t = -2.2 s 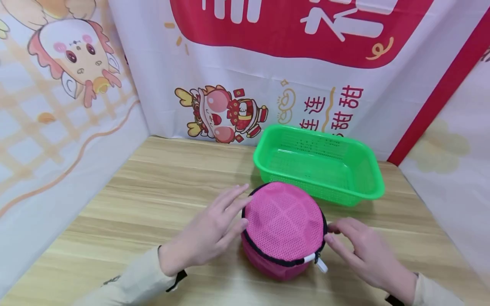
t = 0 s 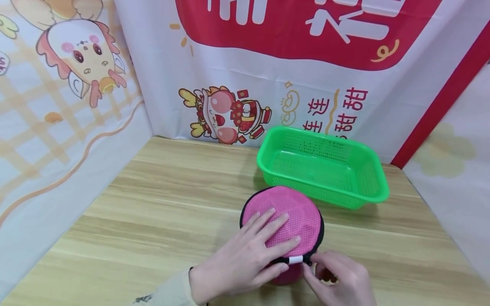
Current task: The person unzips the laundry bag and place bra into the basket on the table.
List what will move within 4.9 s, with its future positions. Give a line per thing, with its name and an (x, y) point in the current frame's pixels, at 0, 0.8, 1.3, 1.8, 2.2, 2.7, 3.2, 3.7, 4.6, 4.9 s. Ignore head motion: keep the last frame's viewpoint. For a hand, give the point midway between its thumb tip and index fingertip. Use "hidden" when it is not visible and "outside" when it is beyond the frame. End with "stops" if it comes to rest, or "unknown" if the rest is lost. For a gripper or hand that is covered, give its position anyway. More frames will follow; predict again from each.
pink mesh laundry bag: (282, 233) (280, 232) (279, 230) (278, 228) (278, 226) (275, 226) stops
left hand: (290, 254) (286, 247) (280, 241) (275, 236) (281, 240) (279, 240) (276, 237) (275, 237) (280, 238) (281, 240)
right hand: (302, 264) (295, 260) (293, 259) (297, 253) (293, 251) (287, 251) (290, 250) (292, 247) stops

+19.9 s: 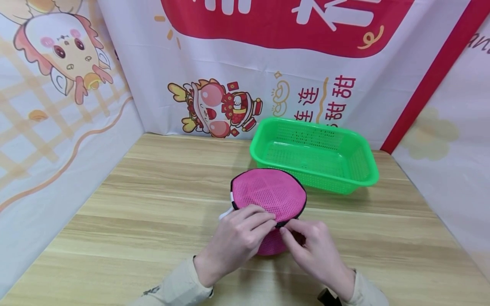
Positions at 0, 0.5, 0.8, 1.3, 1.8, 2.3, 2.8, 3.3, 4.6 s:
right hand: (280, 236) (281, 235) (283, 232) (283, 233) (285, 228) (287, 228) (290, 226) (280, 229) (284, 233)

